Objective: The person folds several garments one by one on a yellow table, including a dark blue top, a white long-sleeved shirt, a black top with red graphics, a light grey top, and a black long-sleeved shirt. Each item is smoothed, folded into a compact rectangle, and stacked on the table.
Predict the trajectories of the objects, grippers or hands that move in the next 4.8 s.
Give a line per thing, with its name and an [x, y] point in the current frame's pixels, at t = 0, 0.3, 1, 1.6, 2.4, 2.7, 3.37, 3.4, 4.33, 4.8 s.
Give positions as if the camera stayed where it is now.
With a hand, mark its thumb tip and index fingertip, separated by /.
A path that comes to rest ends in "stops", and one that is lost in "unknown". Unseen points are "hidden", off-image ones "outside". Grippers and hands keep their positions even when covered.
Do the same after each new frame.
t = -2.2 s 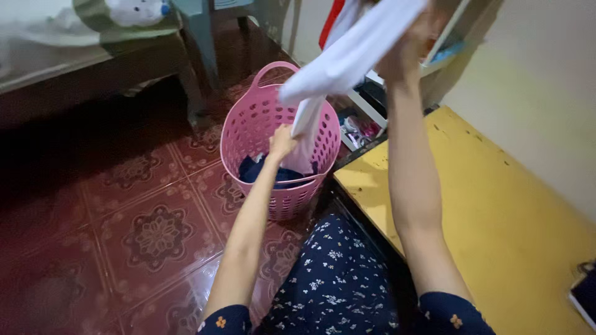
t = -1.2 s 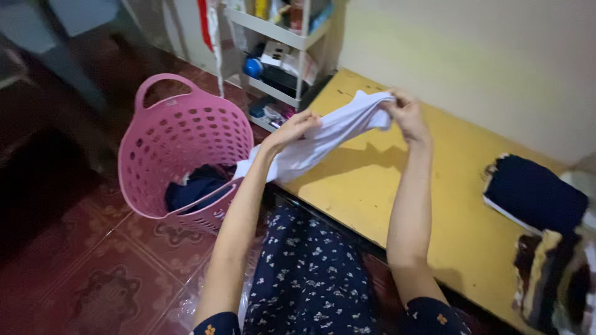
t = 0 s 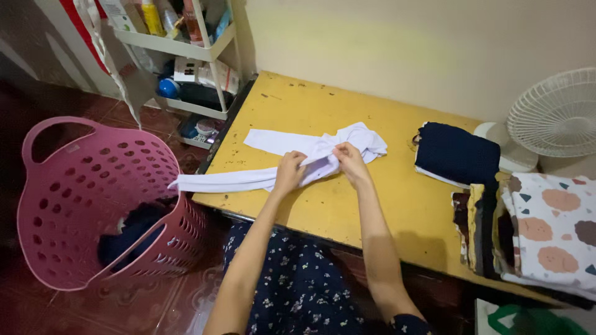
white long-sleeved shirt: [321, 154] [322, 153] [340, 86] [326, 104] [320, 147] [317, 154] [315, 172] [314, 170] [325, 158] [390, 136]
left hand: [309, 166]/[306, 158] [302, 116]/[304, 117] [263, 41]/[263, 31] [274, 136]/[270, 128] [229, 179]/[226, 170] [241, 196]/[238, 186] [251, 131]/[243, 132] [249, 127]/[243, 129] [297, 144]/[301, 133] [288, 130]/[285, 133]
right hand: [333, 150]/[333, 150] [350, 144]/[350, 134] [433, 61]/[435, 54] [414, 141]/[420, 141] [423, 178]/[422, 176] [410, 202]/[410, 194] [393, 148]/[403, 147] [397, 145]/[403, 147] [349, 96]/[344, 91] [435, 73]/[433, 65]

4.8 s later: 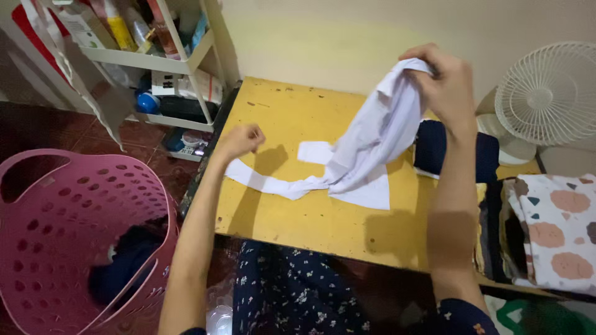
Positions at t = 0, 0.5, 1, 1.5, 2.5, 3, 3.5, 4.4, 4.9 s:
white long-sleeved shirt: [371, 140] [351, 164] [321, 127] [348, 95] [297, 136] [297, 143] [304, 153] [293, 138] [285, 133]
left hand: [265, 138]/[262, 141] [323, 171]/[319, 157] [279, 130]/[276, 128] [291, 70]/[293, 64] [313, 193]/[309, 166] [287, 165]/[290, 160] [276, 167]/[264, 147] [234, 92]/[225, 83] [286, 178]/[290, 170]
right hand: [411, 73]/[408, 64] [330, 131]/[334, 127] [345, 87]/[347, 92] outside/[429, 19] [349, 139]/[346, 125] [377, 156]/[381, 157] [372, 119]/[378, 116] [364, 111]/[373, 114] [378, 151]/[383, 152]

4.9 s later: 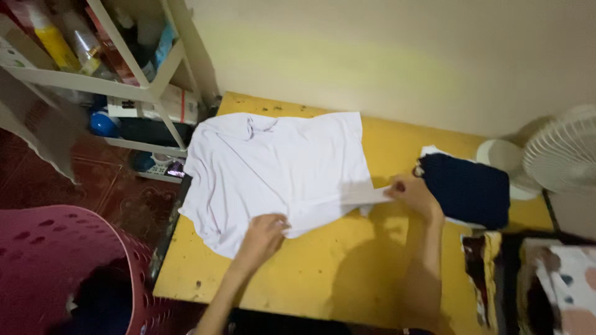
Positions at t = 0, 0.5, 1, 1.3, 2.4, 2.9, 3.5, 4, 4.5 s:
white long-sleeved shirt: [279, 175] [281, 187] [291, 199] [302, 217] [304, 192] [296, 197] [295, 199] [301, 196] [303, 198]
left hand: [283, 235]/[287, 226] [224, 234]/[230, 233] [231, 281]/[232, 291] [230, 273]/[227, 277] [231, 212]/[226, 210] [218, 206]/[229, 212] [223, 222]/[221, 208] [215, 220]/[221, 207] [205, 222]/[216, 212]
right hand: [386, 191]/[391, 191] [357, 209]/[365, 205] [405, 225]/[409, 215] [415, 230]/[414, 224] [276, 191]/[283, 188] [336, 168]/[336, 155] [377, 189]/[368, 181] [382, 186]/[392, 176] [394, 203]/[393, 196]

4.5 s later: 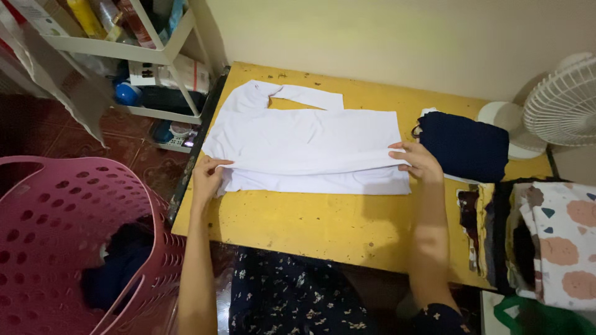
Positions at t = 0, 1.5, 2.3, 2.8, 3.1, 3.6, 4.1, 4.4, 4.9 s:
white long-sleeved shirt: [305, 151] [295, 155] [292, 157] [290, 170] [294, 170] [291, 174] [289, 170] [293, 169] [304, 169]
left hand: [218, 171]/[228, 161] [227, 125]/[213, 116] [205, 132]/[206, 133] [216, 165]/[208, 166] [225, 157]/[223, 152] [221, 155]/[221, 152] [202, 151]/[201, 155] [202, 154]/[202, 155] [220, 153]/[218, 151]
right hand: [390, 155]/[390, 150] [368, 113]/[364, 104] [383, 126]/[377, 124] [375, 153]/[373, 148] [233, 161]/[218, 149] [243, 154]/[232, 141] [255, 148]/[263, 142] [321, 140]/[330, 136] [370, 149]/[376, 148]

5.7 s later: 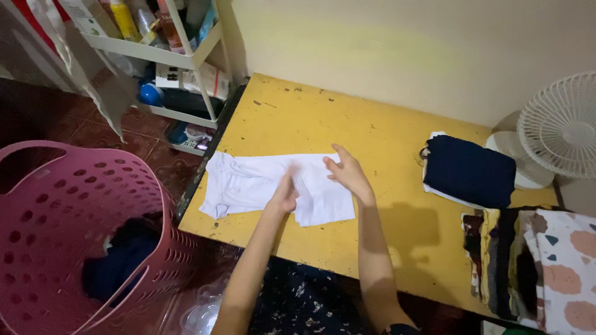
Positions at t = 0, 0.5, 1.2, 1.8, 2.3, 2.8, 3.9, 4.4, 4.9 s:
white long-sleeved shirt: [284, 186] [291, 185] [276, 180] [241, 182] [238, 179] [265, 178] [342, 172] [491, 162] [461, 165]
left hand: [295, 167]/[313, 167] [286, 166]/[278, 151] [279, 200]/[278, 191] [216, 171]/[214, 153] [225, 187]/[227, 177] [274, 145]/[267, 142] [330, 173]/[326, 159] [484, 156]/[472, 128] [455, 175]/[455, 154]
right hand: [326, 162]/[332, 151] [335, 173]/[347, 168] [318, 168]/[325, 166] [256, 168]/[255, 156] [244, 215]/[239, 208] [297, 161]/[302, 164] [371, 175]/[368, 156] [534, 167]/[560, 162] [480, 151]/[495, 144]

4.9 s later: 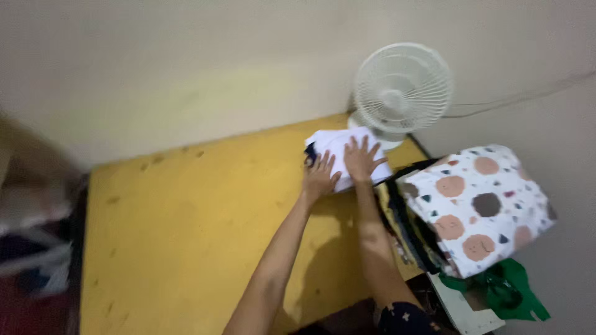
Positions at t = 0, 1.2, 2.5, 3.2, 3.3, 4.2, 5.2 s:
white long-sleeved shirt: [345, 158] hidden [362, 157] stops
black top with red rose print: hidden outside [31, 238] [220, 220] [226, 223] [230, 209] [185, 214]
left hand: [340, 172]/[332, 155] outside outside [110, 206]/[104, 210] [132, 220]/[116, 219] [192, 201]/[184, 187] [105, 171]/[71, 129]
right hand: [348, 145]/[357, 135] outside [195, 143]/[190, 138] [305, 137]/[312, 125] [301, 153]/[304, 144] [251, 228]/[254, 232] [257, 106]/[260, 93]

